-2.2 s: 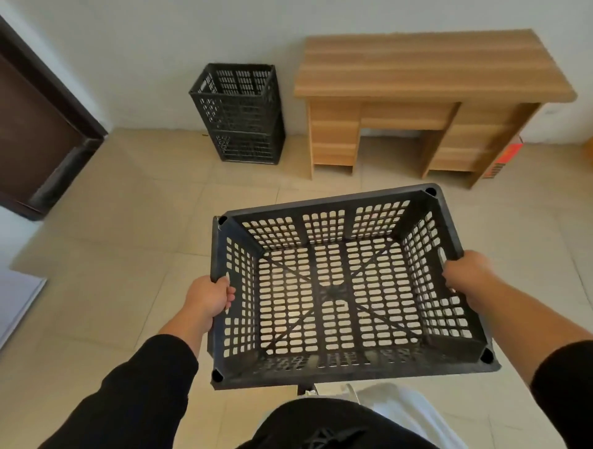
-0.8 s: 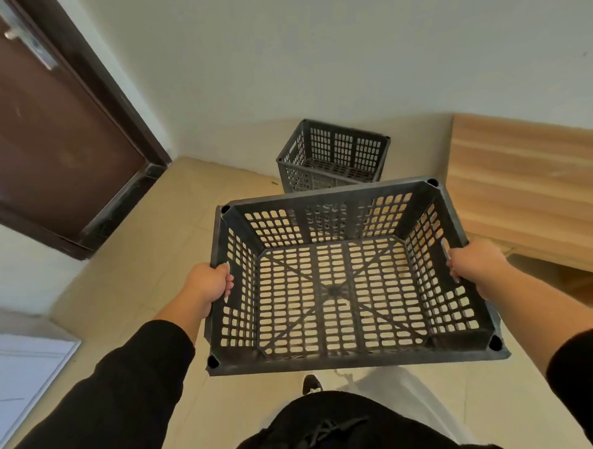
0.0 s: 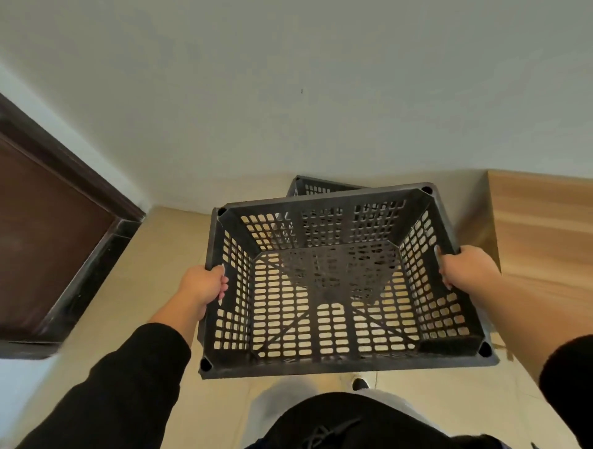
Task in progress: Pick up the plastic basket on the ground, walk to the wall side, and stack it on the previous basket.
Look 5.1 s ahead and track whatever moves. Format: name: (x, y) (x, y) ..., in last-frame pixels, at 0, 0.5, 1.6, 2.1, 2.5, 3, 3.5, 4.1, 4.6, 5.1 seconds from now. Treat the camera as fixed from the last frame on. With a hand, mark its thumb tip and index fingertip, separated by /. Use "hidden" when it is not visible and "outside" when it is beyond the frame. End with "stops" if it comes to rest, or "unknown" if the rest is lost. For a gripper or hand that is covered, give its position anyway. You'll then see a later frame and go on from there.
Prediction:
black plastic basket: (332, 282) (309, 208) (338, 171) (336, 171) (336, 170) (338, 171) (336, 169) (332, 166) stops
left hand: (220, 269)/(224, 277) (238, 183)/(238, 192) (274, 157)/(273, 163) (273, 159)/(272, 166) (274, 156)/(273, 164) (276, 160)/(274, 168) (281, 160)/(271, 144) (330, 170)/(340, 164) (403, 270)/(423, 266) outside
right hand: (441, 258)/(443, 269) (406, 214)/(410, 222) (418, 181)/(426, 187) (418, 182)/(426, 186) (417, 182)/(425, 185) (419, 178)/(430, 181) (413, 180)/(441, 174) (397, 218)/(416, 224) (429, 379)/(448, 395) outside

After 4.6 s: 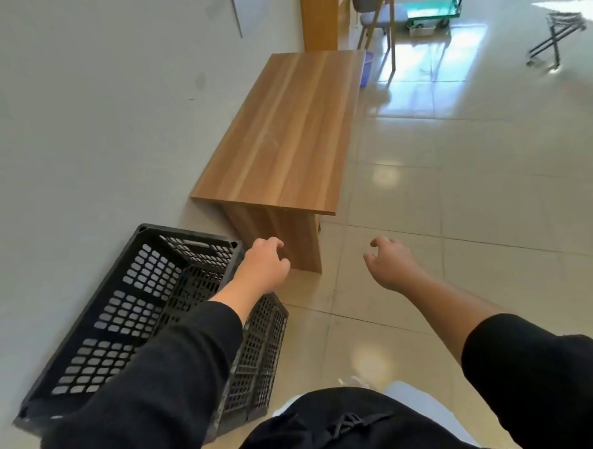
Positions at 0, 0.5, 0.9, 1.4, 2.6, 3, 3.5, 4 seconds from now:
left hand: (284, 256)/(281, 242) (501, 231)/(498, 215) (590, 195)/(588, 187) outside outside outside outside outside
right hand: (368, 249)/(374, 242) (579, 254)/(584, 249) outside outside outside outside outside outside

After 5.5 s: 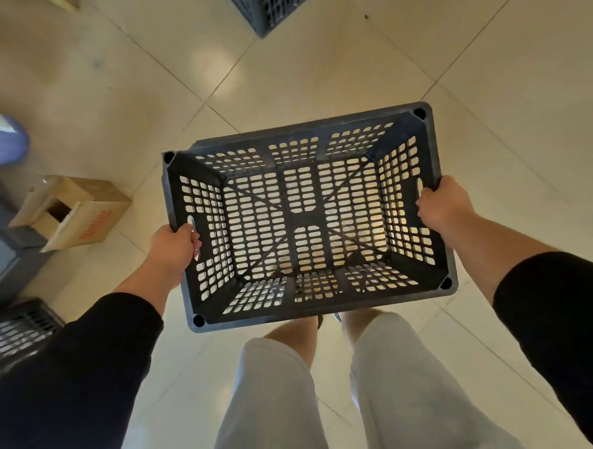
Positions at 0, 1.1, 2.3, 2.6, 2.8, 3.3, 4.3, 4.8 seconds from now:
black plastic basket: (306, 218) outside hidden hidden hidden hidden hidden hidden

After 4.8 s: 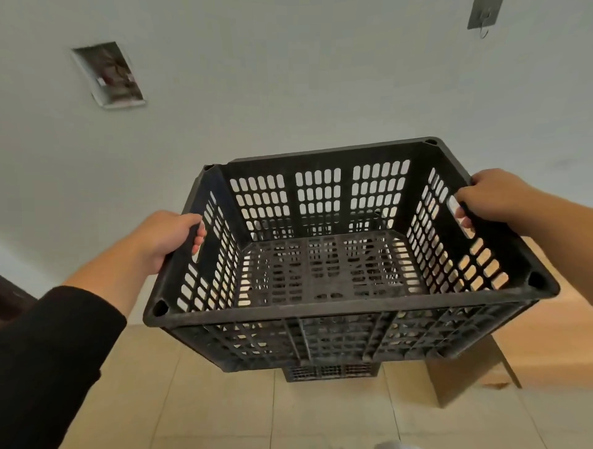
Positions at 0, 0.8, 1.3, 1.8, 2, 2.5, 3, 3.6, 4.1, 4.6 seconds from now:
black plastic basket: (332, 259) (324, 222) (326, 222) (326, 224) (327, 225) stops
left hand: (201, 220)/(208, 232) (232, 176)/(237, 187) (239, 175)/(244, 184) (237, 184)/(241, 190) (239, 184)/(243, 191) (239, 183)/(242, 190) (237, 183)/(240, 191) (237, 186)/(241, 192) (236, 186)/(237, 194) (238, 190)/(239, 197)
right hand: (460, 199)/(458, 206) (413, 170)/(412, 175) (406, 173)/(408, 174) (404, 170)/(405, 175) (405, 171)/(406, 177) (403, 181)/(410, 179) (402, 184)/(409, 177) (404, 176)/(411, 173) stops

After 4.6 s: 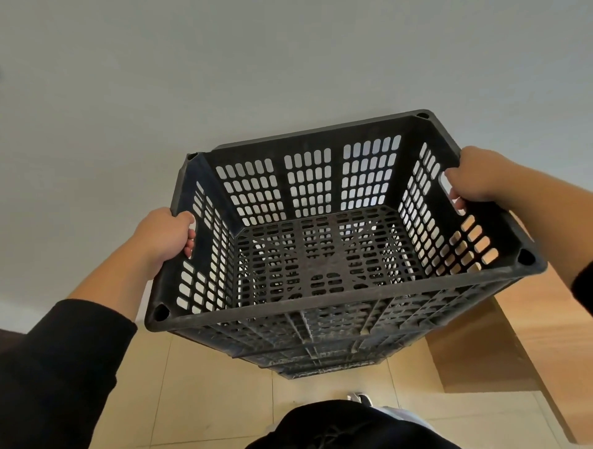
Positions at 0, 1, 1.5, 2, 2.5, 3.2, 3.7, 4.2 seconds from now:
left hand: (188, 216)/(193, 224) (196, 208)/(169, 180) (308, 247)/(287, 219) (315, 255)/(294, 223) (215, 188)/(191, 152) (222, 204)/(194, 166) (304, 157)/(286, 112) (299, 177)/(287, 126)
right hand: (448, 183)/(456, 176) (426, 178)/(455, 156) (334, 244)/(338, 233) (334, 248)/(342, 231) (416, 157)/(439, 112) (421, 176)/(446, 126) (330, 149)/(335, 102) (332, 170)/(335, 117)

